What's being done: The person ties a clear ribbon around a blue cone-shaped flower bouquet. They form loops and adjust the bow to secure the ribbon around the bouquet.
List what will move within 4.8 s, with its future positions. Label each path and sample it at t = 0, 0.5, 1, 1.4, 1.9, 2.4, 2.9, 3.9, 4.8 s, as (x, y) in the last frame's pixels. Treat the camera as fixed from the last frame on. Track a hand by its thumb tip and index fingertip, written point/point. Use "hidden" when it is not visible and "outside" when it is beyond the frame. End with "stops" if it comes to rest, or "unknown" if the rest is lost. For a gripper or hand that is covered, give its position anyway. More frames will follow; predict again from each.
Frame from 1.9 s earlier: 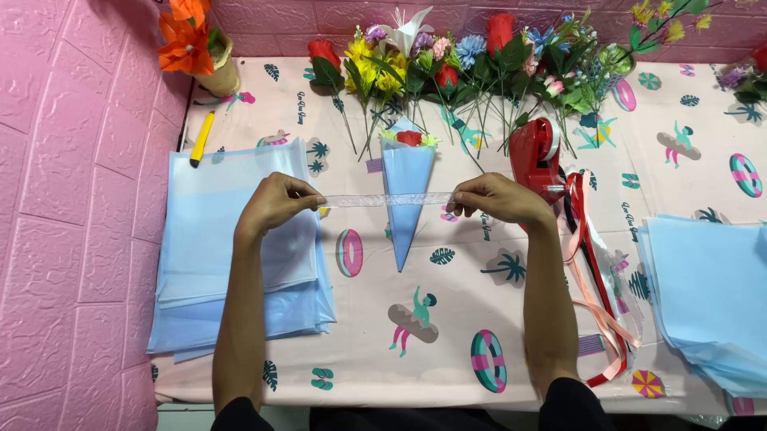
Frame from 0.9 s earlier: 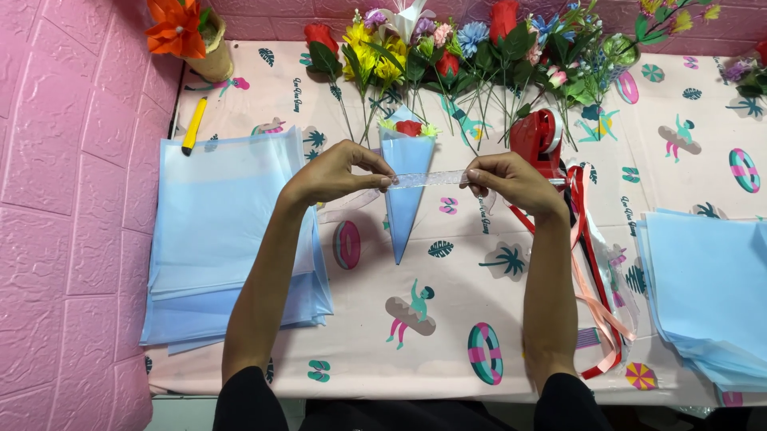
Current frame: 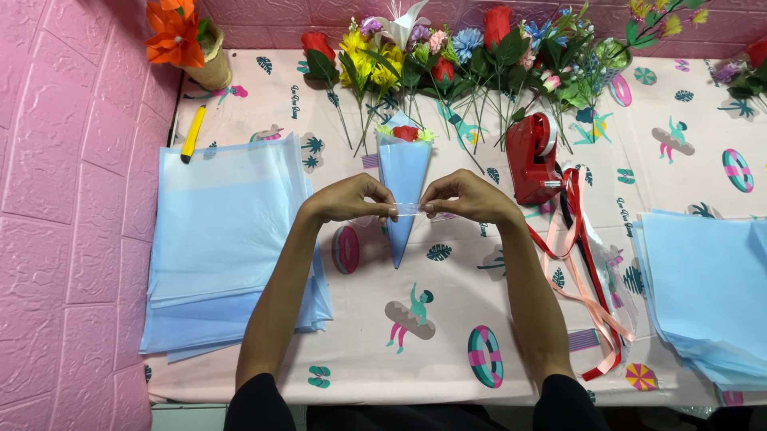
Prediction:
clear sheer ribbon: (407, 210) (409, 187) (412, 166) (405, 165) (407, 172) (406, 172) (406, 175) stops
left hand: (394, 213)/(400, 221) (381, 171)/(380, 190) (379, 171)/(382, 178) (369, 154)/(377, 149) (404, 172)/(410, 160) (402, 171)/(406, 158) (402, 177)/(406, 167) stops
right hand: (423, 211)/(420, 212) (433, 210)/(432, 214) (446, 176)/(445, 182) (432, 162)/(429, 174) (408, 181)/(404, 180) (412, 174)/(409, 170) (419, 179)/(413, 169) (407, 187)/(406, 181) (408, 180)/(407, 175)

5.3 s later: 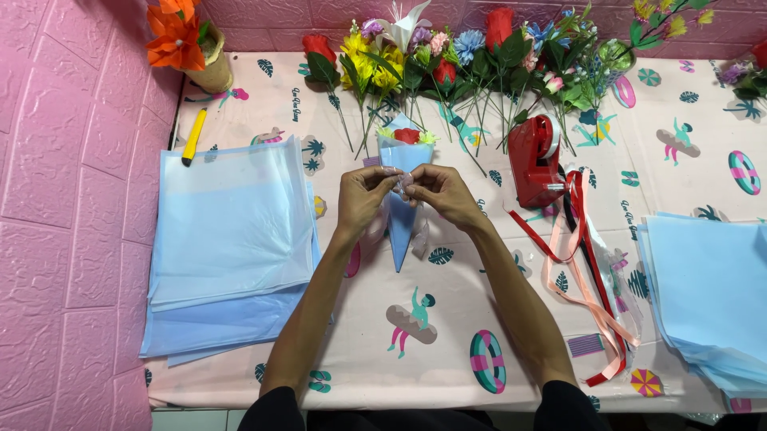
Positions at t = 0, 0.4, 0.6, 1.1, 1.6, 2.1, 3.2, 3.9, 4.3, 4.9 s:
clear sheer ribbon: (403, 183) (407, 183) (402, 188) (400, 182) (397, 178) (402, 178) (402, 187) (416, 186) (416, 175) (421, 186)
left hand: (400, 177)/(401, 169) (402, 176)/(406, 168) (400, 189)/(409, 185) (395, 185)/(410, 181) (393, 178)/(378, 165) (407, 192)/(406, 167) (404, 180)/(405, 171) (417, 186)/(418, 178) (414, 182)/(418, 179) (408, 191)/(414, 193)
right hand: (402, 190)/(402, 184) (417, 182)/(414, 178) (406, 192)/(402, 163) (407, 177)/(408, 175) (403, 180)/(401, 164) (405, 178)/(409, 176) (407, 192)/(405, 186) (414, 180)/(411, 162) (414, 177)/(403, 177) (431, 164)/(426, 166)

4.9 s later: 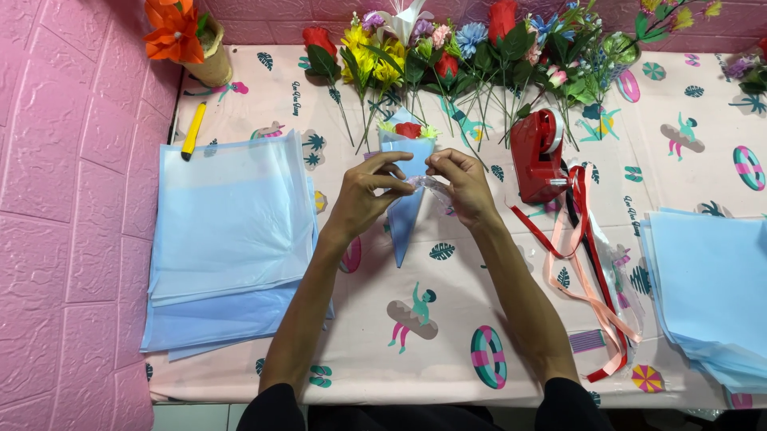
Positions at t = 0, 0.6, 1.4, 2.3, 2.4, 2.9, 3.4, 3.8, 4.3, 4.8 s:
clear sheer ribbon: (423, 182) (414, 178) (404, 180) (416, 174) (408, 181) (418, 185) (416, 187) (420, 204) (408, 195) (419, 192)
left hand: (411, 187)/(416, 189) (405, 178)/(409, 175) (403, 187)/(407, 168) (369, 205)/(366, 173) (392, 205)/(377, 159) (409, 191)/(422, 177) (408, 193)/(417, 182) (401, 205)/(413, 201) (392, 187)/(406, 188) (393, 166)/(411, 163)
right hand: (433, 160)/(428, 162) (420, 164)/(407, 167) (402, 188)/(410, 182) (430, 176)/(421, 157) (417, 185)/(401, 159) (427, 182)/(423, 183) (426, 185)/(420, 190) (436, 197)/(431, 203) (416, 209)/(412, 213) (443, 201)/(438, 204)

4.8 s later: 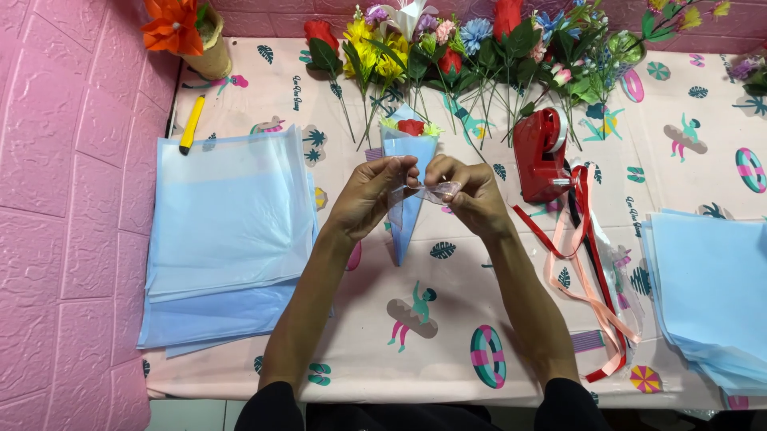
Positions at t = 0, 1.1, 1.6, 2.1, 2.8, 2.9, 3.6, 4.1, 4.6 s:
clear sheer ribbon: (423, 189) (419, 170) (414, 178) (415, 186) (415, 180) stops
left hand: (396, 163)/(415, 160) (404, 170)/(417, 155) (409, 172)/(415, 165) (406, 185)/(418, 181) (408, 185)/(407, 158) (408, 175)/(408, 156) (403, 175)/(394, 160) (413, 182)/(415, 166) (413, 174)/(416, 167)
right hand: (448, 199)/(442, 202) (431, 170)/(422, 170) (413, 180)/(417, 174) (415, 189)/(408, 166) (418, 180)/(418, 177) (418, 180)/(419, 177) (409, 180)/(413, 175) (410, 174)/(414, 171) (418, 180)/(418, 175)

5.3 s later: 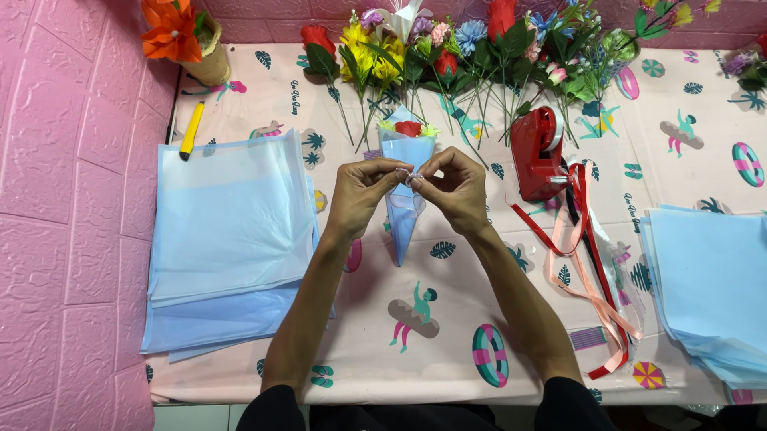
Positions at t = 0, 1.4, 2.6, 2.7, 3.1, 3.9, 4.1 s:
left hand: (408, 171)/(411, 165) (417, 176)/(428, 176) (403, 177)/(410, 187) (406, 178)/(413, 189) (401, 178)/(411, 184) (393, 177)/(401, 176) (390, 180)/(399, 177)
right hand: (410, 181)/(424, 175) (422, 175)/(407, 174) (412, 178)/(412, 172) (414, 177)/(415, 173) (418, 166)/(417, 166) (412, 167)/(411, 167) (409, 173)/(409, 173)

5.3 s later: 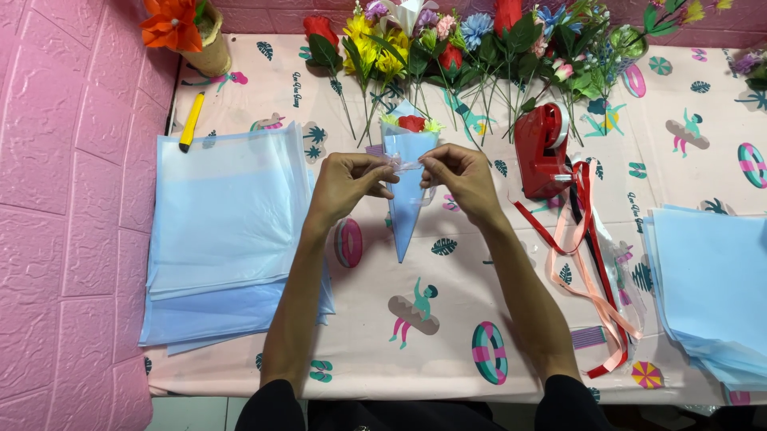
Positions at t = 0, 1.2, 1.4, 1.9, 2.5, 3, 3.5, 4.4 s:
clear sheer ribbon: (409, 165) (403, 192) (416, 202) (415, 197) (421, 209) (421, 181) (411, 168) (413, 175)
left hand: (391, 171)/(397, 163) (374, 213)/(381, 170) (410, 209)/(420, 191) (395, 209)/(400, 212) (375, 216)/(378, 225) (351, 156)/(362, 157) (405, 163)/(414, 151) (406, 170)/(413, 165)
right hand: (423, 160)/(421, 158) (430, 189)/(427, 205) (426, 199)/(419, 206) (445, 191)/(437, 196) (479, 225)/(478, 229) (470, 209)/(461, 211) (422, 169)/(414, 168) (418, 186)/(414, 186)

